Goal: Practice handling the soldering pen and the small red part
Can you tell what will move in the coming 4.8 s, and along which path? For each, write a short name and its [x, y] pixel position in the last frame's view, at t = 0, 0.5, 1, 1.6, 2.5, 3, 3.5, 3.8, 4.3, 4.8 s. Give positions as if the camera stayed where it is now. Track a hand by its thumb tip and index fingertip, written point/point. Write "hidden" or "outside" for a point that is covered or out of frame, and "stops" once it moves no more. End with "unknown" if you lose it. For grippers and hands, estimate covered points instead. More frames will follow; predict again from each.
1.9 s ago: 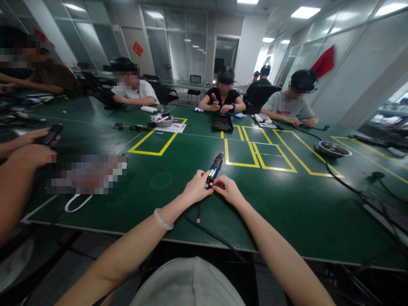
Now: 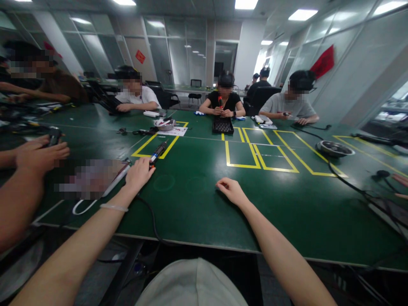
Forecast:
black corded soldering pen with blue label: [157, 154] [158, 152] [155, 157] [155, 157] [155, 157] [155, 157] [161, 156] [183, 161] [212, 170] [212, 172]
small red part: hidden [149, 160] [215, 178] [216, 181] stops
left hand: [154, 168]/[151, 161] [153, 162]/[151, 162] [214, 177]/[218, 175] [216, 185]/[217, 180] [214, 187]/[215, 181] [177, 166]/[174, 155] [162, 170]/[156, 164] [186, 176]/[179, 169] [212, 189]/[210, 172] [212, 191]/[211, 172]

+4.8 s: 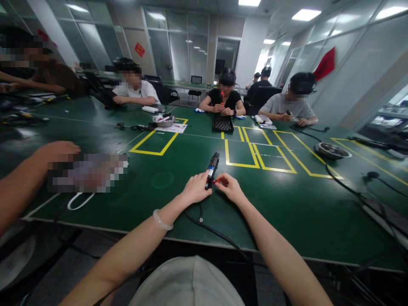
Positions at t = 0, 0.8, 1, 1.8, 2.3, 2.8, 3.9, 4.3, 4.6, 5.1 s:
black corded soldering pen with blue label: [212, 171] [211, 169] [211, 170] [211, 167] [181, 158] [162, 154] [162, 154] stops
small red part: [215, 181] [211, 183] [211, 183] hidden hidden hidden hidden [209, 174] [211, 177] [214, 182]
left hand: [210, 189]/[211, 171] [211, 189]/[211, 172] [213, 187]/[211, 172] [210, 184]/[208, 169] [178, 171]/[176, 160] [160, 166]/[157, 157] [158, 163]/[155, 163] [208, 177]/[212, 174] [214, 184]/[221, 180] [214, 184]/[214, 181]

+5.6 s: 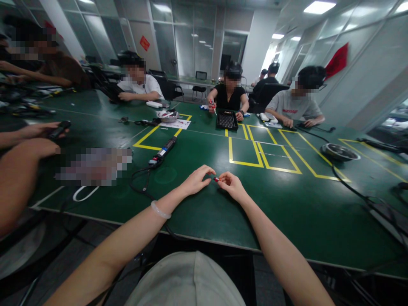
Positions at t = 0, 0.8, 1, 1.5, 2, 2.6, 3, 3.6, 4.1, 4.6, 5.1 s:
black corded soldering pen with blue label: [163, 151] [171, 151] [183, 155] [217, 166] [220, 168] [219, 167] [219, 167] [208, 163] [172, 150] [166, 148] [164, 149]
left hand: [210, 180]/[215, 176] [170, 167]/[166, 157] [182, 171]/[178, 161] [213, 186]/[214, 167] [214, 189]/[217, 169] [216, 188]/[217, 170] [219, 182]/[216, 171] [205, 179]/[204, 166] [169, 164]/[164, 158] [163, 162]/[159, 158] [179, 157]/[177, 156]

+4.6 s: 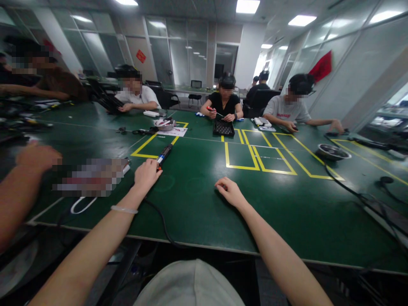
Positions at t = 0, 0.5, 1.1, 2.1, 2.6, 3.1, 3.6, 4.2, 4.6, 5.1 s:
black corded soldering pen with blue label: [163, 156] [161, 158] [161, 158] [161, 158] [161, 157] [174, 160] [206, 170] [211, 172] stops
left hand: [161, 170]/[157, 167] [176, 164]/[175, 163] [213, 180]/[218, 175] [212, 180]/[217, 175] [162, 168]/[153, 165] [175, 173]/[169, 169] [206, 186]/[202, 172] [210, 190]/[208, 175] [212, 190]/[207, 174] [211, 187]/[207, 174]

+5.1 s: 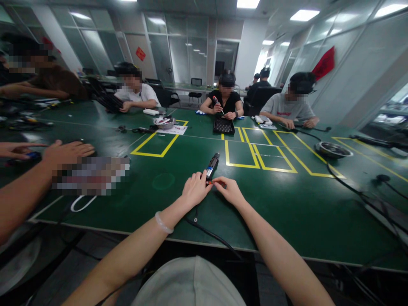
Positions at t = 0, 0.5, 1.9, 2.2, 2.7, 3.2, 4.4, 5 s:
black corded soldering pen with blue label: [211, 169] [197, 162] [169, 151] [165, 156] [165, 156] [165, 156] [191, 162] [215, 171]
small red part: [210, 183] hidden [164, 158] [204, 168] [216, 183] stops
left hand: [211, 185]/[207, 172] [197, 176]/[193, 163] [169, 162]/[166, 160] [203, 170]/[206, 168] [217, 189]/[220, 175] [214, 186]/[216, 181] [192, 178]/[188, 168] [212, 190]/[212, 174]

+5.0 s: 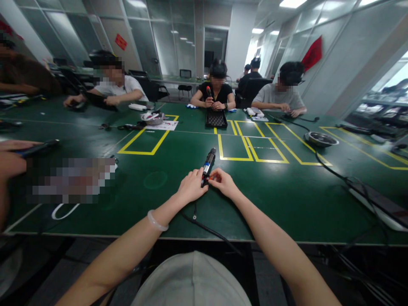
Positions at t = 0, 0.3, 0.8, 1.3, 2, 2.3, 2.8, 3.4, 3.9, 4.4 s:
black corded soldering pen with blue label: [208, 167] [208, 167] [209, 166] [191, 159] [159, 154] [157, 154] stops
left hand: [207, 185]/[205, 170] [208, 185]/[205, 169] [210, 181]/[206, 169] [189, 175]/[185, 163] [157, 168]/[155, 159] [157, 167]/[155, 164] [206, 174]/[207, 170] [209, 179]/[209, 177] [207, 182]/[208, 180] [206, 182]/[209, 177]

